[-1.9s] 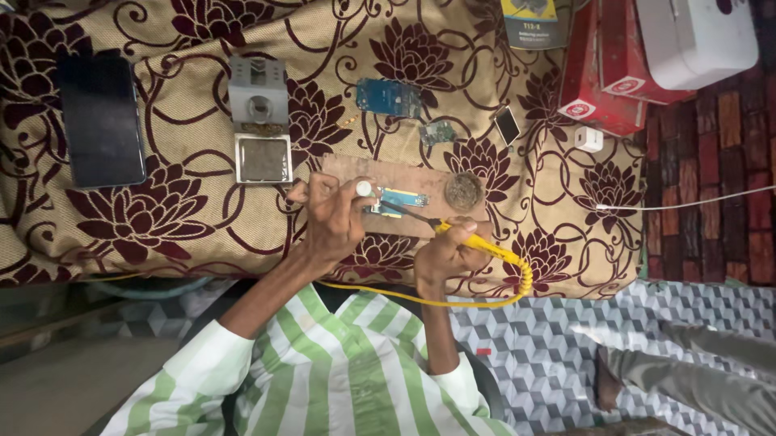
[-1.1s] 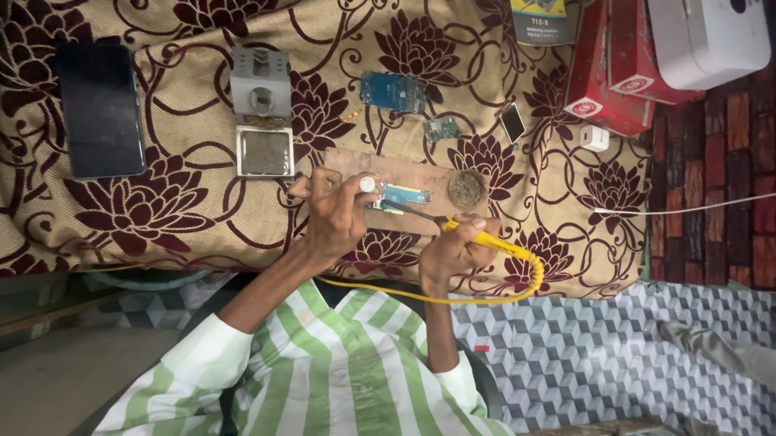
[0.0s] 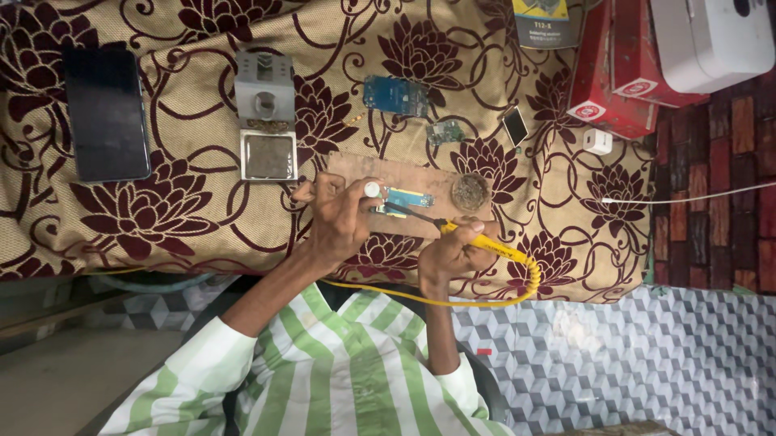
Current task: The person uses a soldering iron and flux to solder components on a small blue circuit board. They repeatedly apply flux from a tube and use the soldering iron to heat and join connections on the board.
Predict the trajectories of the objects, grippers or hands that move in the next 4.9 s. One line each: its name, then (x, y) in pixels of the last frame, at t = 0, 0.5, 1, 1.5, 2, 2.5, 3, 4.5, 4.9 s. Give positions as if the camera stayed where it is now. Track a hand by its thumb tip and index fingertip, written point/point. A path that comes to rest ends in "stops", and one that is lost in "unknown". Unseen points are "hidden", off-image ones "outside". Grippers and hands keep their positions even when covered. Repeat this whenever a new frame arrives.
yellow soldering iron: (470, 236) (469, 236) (472, 235) (471, 234) (468, 233) (469, 235) (472, 237) (466, 215) (467, 222)
left hand: (361, 195)/(374, 184) (364, 193)/(373, 184) (362, 196)/(373, 185) (369, 196)/(375, 184) (364, 196)/(375, 181) (362, 197)/(374, 182) (367, 194)/(373, 182) (357, 195)/(369, 179) (357, 188)/(361, 172)
right hand: (482, 223)/(461, 230) (482, 224)/(459, 233) (485, 222)/(464, 229) (483, 222)/(463, 227) (480, 223)/(457, 225) (482, 225)/(459, 227) (488, 228)/(464, 228) (447, 195)/(446, 212) (447, 204)/(447, 220)

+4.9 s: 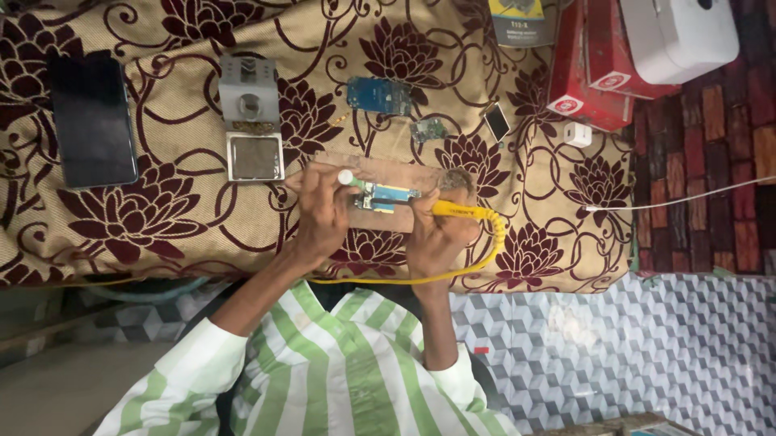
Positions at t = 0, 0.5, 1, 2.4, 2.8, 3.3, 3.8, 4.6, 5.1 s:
yellow soldering iron: (449, 208) (476, 238) (478, 275) (461, 228) (461, 229) (458, 227) (459, 214) (452, 232) (448, 231)
green and white precision screwdriver: (352, 180) (344, 182) (335, 182) (344, 174) (346, 174) (342, 176) (349, 177) stops
right hand: (429, 191)/(430, 207) (494, 239)/(474, 231) (475, 284)/(486, 257) (475, 225)/(454, 219) (476, 228)/(456, 222) (469, 220)/(450, 220) (455, 199)/(445, 209) (458, 218)/(448, 220) (451, 217)/(441, 219)

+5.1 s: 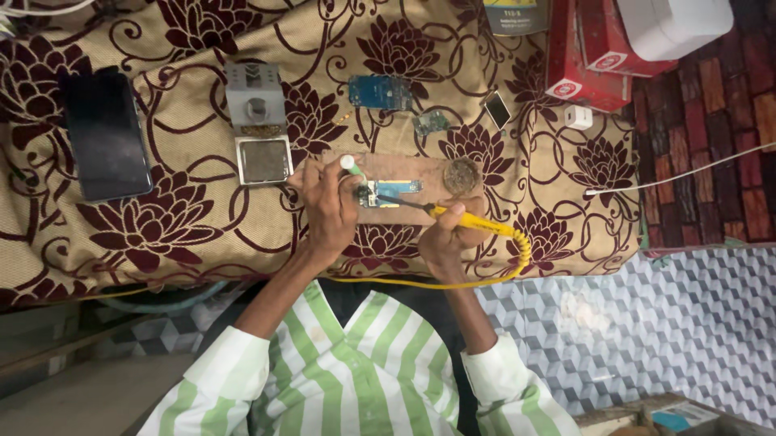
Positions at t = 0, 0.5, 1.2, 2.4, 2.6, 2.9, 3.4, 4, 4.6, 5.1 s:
yellow soldering iron: (456, 218) (449, 216) (456, 207) (450, 200) (441, 193) (439, 186) (436, 184) (421, 176) (421, 172) (426, 195)
green and white precision screwdriver: (353, 168) (351, 170) (350, 165) (342, 173) (333, 167) (341, 187) (348, 177) hidden hidden hidden
left hand: (355, 173)/(353, 162) (356, 175)/(353, 161) (349, 173)/(350, 158) (340, 181)/(337, 162) (335, 172)/(331, 158) (323, 179)/(345, 179) (336, 205)/(347, 197) (441, 223)/(460, 147) (433, 185)/(441, 171) (386, 190)/(388, 137)
right hand: (458, 203)/(448, 207) (448, 202)/(440, 207) (458, 196)/(447, 203) (429, 185)/(427, 197) (423, 177)/(425, 193) (424, 172)/(427, 189) (416, 170)/(424, 186) (396, 180)/(398, 176) (399, 177)/(404, 178) (406, 195)/(413, 189)

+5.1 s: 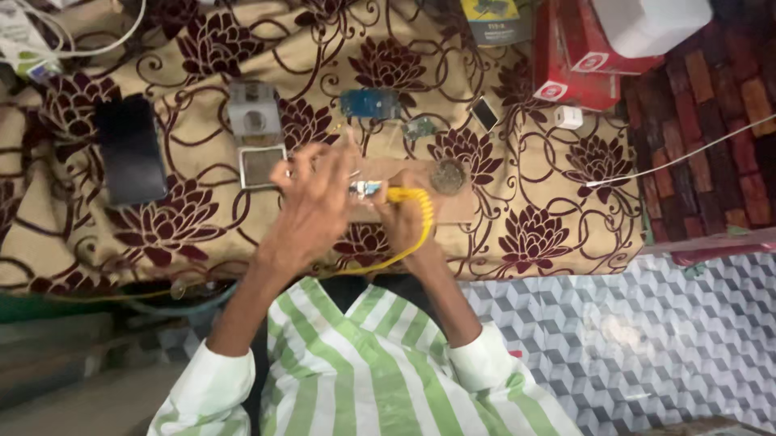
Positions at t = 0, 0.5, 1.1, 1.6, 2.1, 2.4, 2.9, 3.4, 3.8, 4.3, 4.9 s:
yellow soldering iron: (399, 194) (478, 217) (472, 228) (459, 217) stops
green and white precision screwdriver: hidden (334, 190) (335, 165) (328, 164) (344, 191) (344, 189) (332, 188) (328, 191) (328, 192) (334, 185) (334, 182)
left hand: (358, 189)/(354, 139) (322, 212)/(324, 176) (339, 172)/(326, 147) (335, 179)/(320, 167) (348, 209)/(347, 204) (343, 205)/(344, 187) (329, 201)/(334, 184) (332, 197)/(334, 183) (329, 199)/(338, 199) (328, 203)/(338, 190) (333, 198)/(339, 192)
right hand: (379, 194)/(388, 190) (467, 217)/(477, 203) (476, 224)/(467, 216) (461, 210)/(449, 209) stops

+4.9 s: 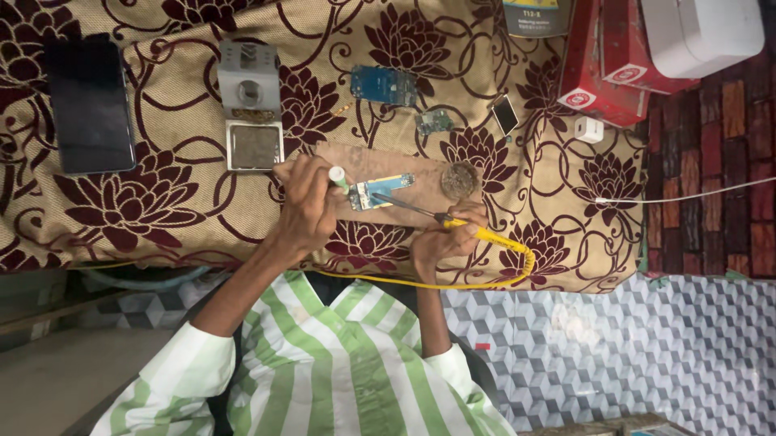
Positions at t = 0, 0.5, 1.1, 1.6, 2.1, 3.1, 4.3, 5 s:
yellow soldering iron: (467, 228) (466, 228) (463, 230) (461, 228) (448, 225) (430, 192) (418, 197) (424, 194)
black smartphone: (91, 108) (91, 108) (91, 108) (91, 108) (91, 108) (91, 108) (103, 109) (107, 107)
left hand: (334, 190)/(341, 185) (334, 191)/(345, 189) (334, 189)/(353, 185) (337, 199)/(351, 186) (332, 191)/(348, 179) (218, 148)/(163, 129) (141, 127)/(63, 123) (149, 116)/(52, 97)
right hand: (472, 222)/(457, 217) (475, 225)/(457, 218) (473, 227)/(456, 219) (468, 225)/(451, 217) (445, 211)/(439, 211) (410, 180)/(415, 190) (402, 180)/(407, 194) (408, 177)/(412, 190)

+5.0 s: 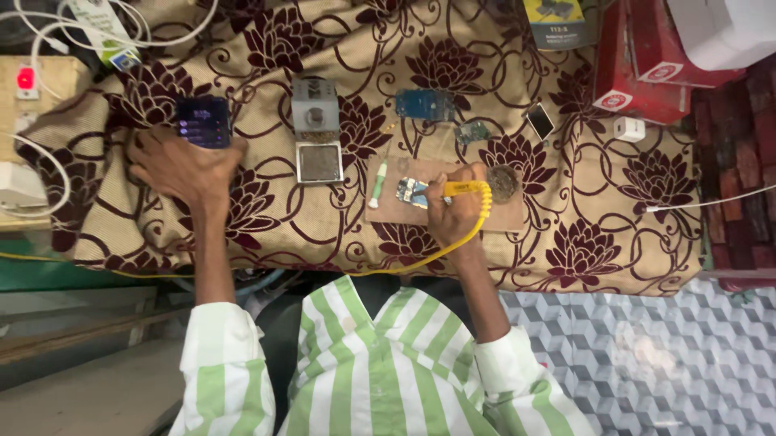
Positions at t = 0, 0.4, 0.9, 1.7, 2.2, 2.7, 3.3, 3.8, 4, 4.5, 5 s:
yellow soldering iron: (455, 188) (492, 216) (572, 277) (587, 300) (570, 278) (542, 231) (548, 220) (542, 223) (545, 224) (522, 218) (518, 217)
green and white precision screwdriver: (380, 182) (380, 182) (380, 182) (380, 182) (380, 184) (378, 180) (401, 185) (397, 183) (396, 189) (395, 174) (398, 175)
small blue circuit board with silver and yellow edges: (413, 191) (413, 191) (445, 203) (454, 188) (442, 194) (442, 194) (442, 194) (438, 191) stops
left hand: (232, 143)/(169, 132) (239, 142)/(155, 129) (431, 222)/(437, 190) (445, 214)/(446, 178) (388, 211)/(403, 188) (347, 208)/(382, 196) (398, 186)/(408, 177) (393, 174)/(400, 174) (391, 181)/(398, 178) (388, 177)/(403, 166) (403, 178)/(409, 159)
right hand: (439, 174)/(443, 185) (484, 201)/(480, 197) (578, 295)/(576, 272) (588, 317)/(588, 294) (558, 284)/(579, 268) (537, 235)/(543, 216) (537, 227)/(552, 203) (550, 218)/(540, 208) (558, 226)/(546, 209) (528, 208)/(510, 209) (529, 211)/(508, 212)

